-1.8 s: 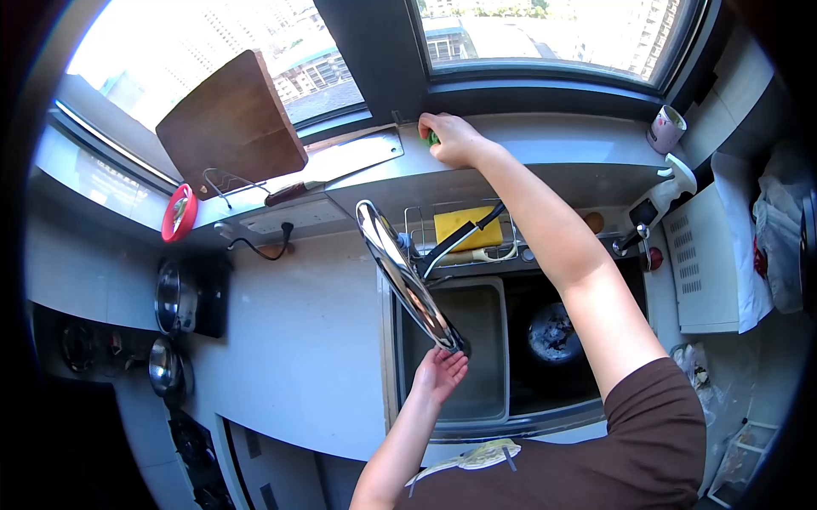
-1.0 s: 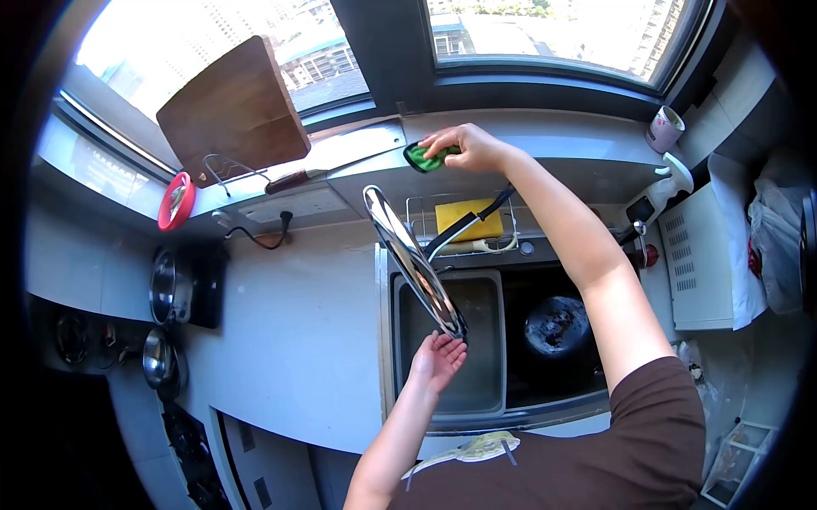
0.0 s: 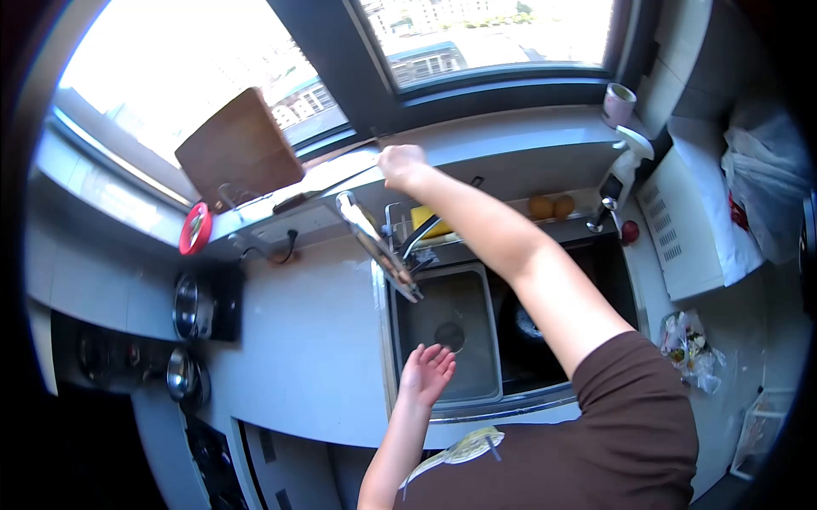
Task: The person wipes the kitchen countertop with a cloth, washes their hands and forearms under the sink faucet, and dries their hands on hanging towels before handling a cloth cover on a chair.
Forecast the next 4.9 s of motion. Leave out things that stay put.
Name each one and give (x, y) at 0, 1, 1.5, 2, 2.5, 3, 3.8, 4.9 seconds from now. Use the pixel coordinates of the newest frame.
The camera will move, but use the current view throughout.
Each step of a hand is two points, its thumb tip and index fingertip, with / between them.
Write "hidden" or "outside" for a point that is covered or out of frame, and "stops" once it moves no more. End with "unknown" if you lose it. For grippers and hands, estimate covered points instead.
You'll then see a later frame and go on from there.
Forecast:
green and black cleaning cloth: (485, 263) (466, 325) (383, 377) (274, 397) (251, 392) (292, 418) (437, 425) (277, 404)
left hand: (423, 343)/(439, 345) (414, 370)/(432, 369) (363, 377)/(379, 361) (247, 405)/(252, 390) (220, 424)/(233, 415) (228, 403)/(240, 400) (284, 411)/(300, 408) (226, 422)/(237, 418)
right hand: (391, 171)/(390, 166) (455, 317)/(452, 307) (378, 383)/(369, 360) (278, 384)/(281, 375) (248, 403)/(237, 389) (292, 438)/(276, 418) (449, 446)/(426, 433) (268, 417)/(261, 405)

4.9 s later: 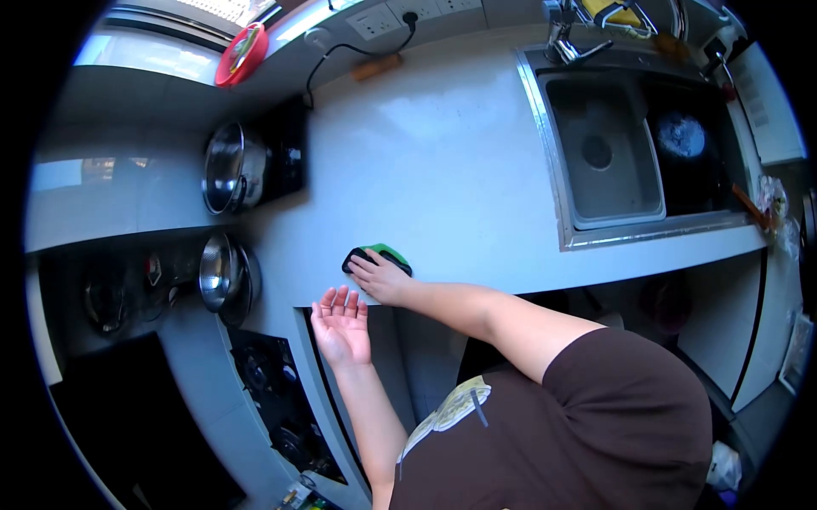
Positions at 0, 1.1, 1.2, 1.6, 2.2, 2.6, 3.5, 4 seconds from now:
green and black cleaning cloth: (378, 263) (512, 211) (473, 222) (392, 237) (567, 145) (414, 204) (481, 98) (390, 155)
left hand: (312, 301)/(332, 289) (364, 264)/(383, 252) (352, 261)/(370, 251) (318, 235)/(335, 228) (327, 189)/(344, 183) (314, 208)/(331, 201) (344, 166)/(358, 166) (352, 74)/(342, 62)
right hand: (365, 285)/(352, 269) (501, 225)/(488, 217) (456, 244)/(442, 235) (373, 251)/(362, 238) (590, 138)/(588, 122) (394, 228)/(386, 222) (476, 110)/(475, 90) (381, 170)/(367, 160)

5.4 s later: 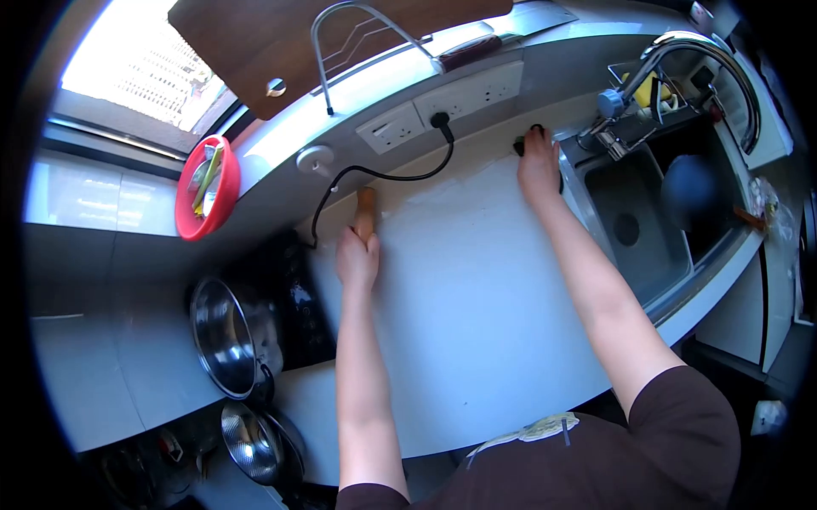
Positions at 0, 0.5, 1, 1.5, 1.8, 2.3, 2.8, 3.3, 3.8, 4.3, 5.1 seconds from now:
green and black cleaning cloth: (536, 153) (433, 260) (561, 197) (637, 211) (645, 223) (672, 244) (695, 198) (697, 199) (660, 195) (639, 213) (643, 211)
left hand: (373, 233)/(355, 231) (373, 237)/(344, 215) (417, 298)/(394, 284) (562, 311)/(551, 300) (633, 294)/(624, 285) (669, 245)/(663, 229) (676, 222)/(674, 207) (666, 214)/(661, 206) (649, 223)/(645, 215) (653, 267)/(648, 254) (648, 261)/(640, 254)
right hand: (529, 151)/(530, 128) (414, 264)/(405, 243) (552, 185)/(553, 163) (622, 234)/(629, 204) (640, 226)/(641, 208) (675, 225)/(671, 221) (711, 183)/(706, 182) (722, 172)/(719, 174) (687, 188)/(684, 189) (637, 249)/(639, 228) (667, 212)/(662, 205)

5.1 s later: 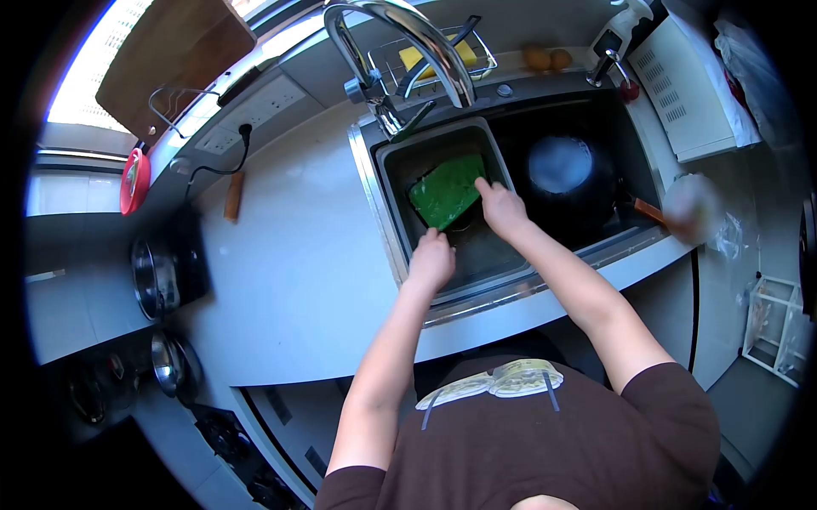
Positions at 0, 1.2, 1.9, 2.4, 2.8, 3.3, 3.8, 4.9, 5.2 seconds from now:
green and black cleaning cloth: (448, 193) (460, 223) (477, 205) (469, 206) (462, 211) (459, 226) (420, 231) (255, 328) (261, 336)
left hand: (449, 246)/(442, 237) (438, 225)/(429, 220) (457, 213)/(457, 195) (478, 195)/(468, 191) (452, 183)/(457, 185) (456, 200)/(461, 212) (413, 217)/(395, 199) (253, 360)/(244, 343) (238, 359)/(233, 349)
right hand: (489, 196)/(484, 187) (477, 193)/(469, 178) (499, 177)/(499, 195) (453, 223)/(449, 210) (447, 238)/(449, 237) (449, 251)/(447, 242) (445, 222)/(429, 210) (255, 344)/(234, 337) (256, 358)/(241, 351)

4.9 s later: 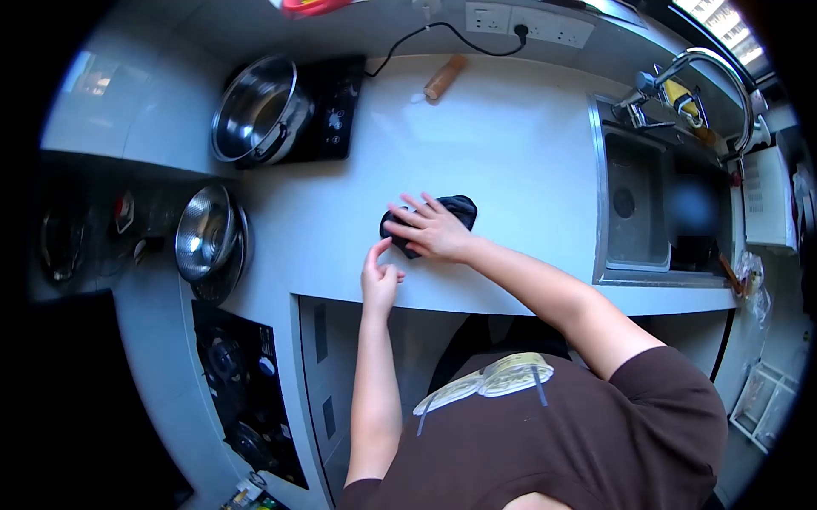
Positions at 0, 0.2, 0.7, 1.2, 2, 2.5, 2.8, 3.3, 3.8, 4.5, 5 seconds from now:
green and black cleaning cloth: (431, 222) (420, 236) (606, 182) (446, 247) (568, 137) (466, 131) (472, 130) (546, 83) (586, 90) (603, 81) (600, 85)
left hand: (392, 263)/(389, 237) (374, 254)/(371, 239) (391, 211)/(393, 200) (429, 242)/(433, 231) (472, 212)/(477, 202) (471, 195)/(475, 189) (473, 173)/(478, 166) (537, 153)/(542, 146) (535, 158)/(541, 146) stops
right hand: (413, 242)/(391, 221) (394, 262)/(378, 245) (600, 163)/(605, 146) (415, 265)/(403, 251) (557, 124)/(554, 103) (437, 134)/(430, 119) (456, 127)/(446, 112) (539, 71)/(535, 67) (592, 78)/(593, 78) (587, 78)/(592, 51) (581, 83)/(597, 70)

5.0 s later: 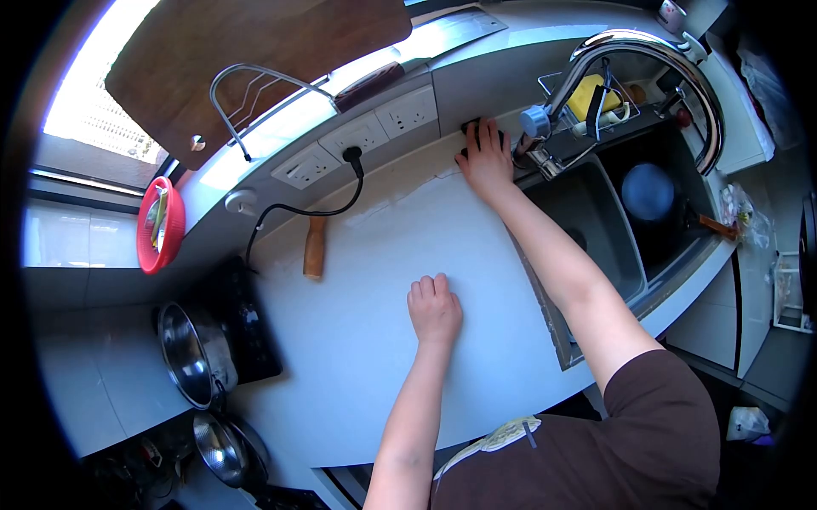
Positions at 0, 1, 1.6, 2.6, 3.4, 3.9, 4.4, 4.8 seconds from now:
green and black cleaning cloth: (483, 140) (505, 128) (505, 200) (461, 141) (460, 151) (434, 168) (509, 197) (622, 202)
left hand: (444, 292)/(443, 278) (444, 293)/(443, 278) (444, 291)/(442, 278) (445, 291)/(443, 280) (444, 290)/(443, 281) (445, 291)/(442, 282) (445, 290)/(443, 281) (468, 272)/(465, 258)
right hand: (459, 152)/(470, 123) (482, 137)/(488, 122) (490, 211)/(487, 194) (431, 141)/(449, 132) (467, 172)/(458, 159) (438, 177)/(420, 167) (501, 217)/(492, 194) (624, 214)/(618, 194)

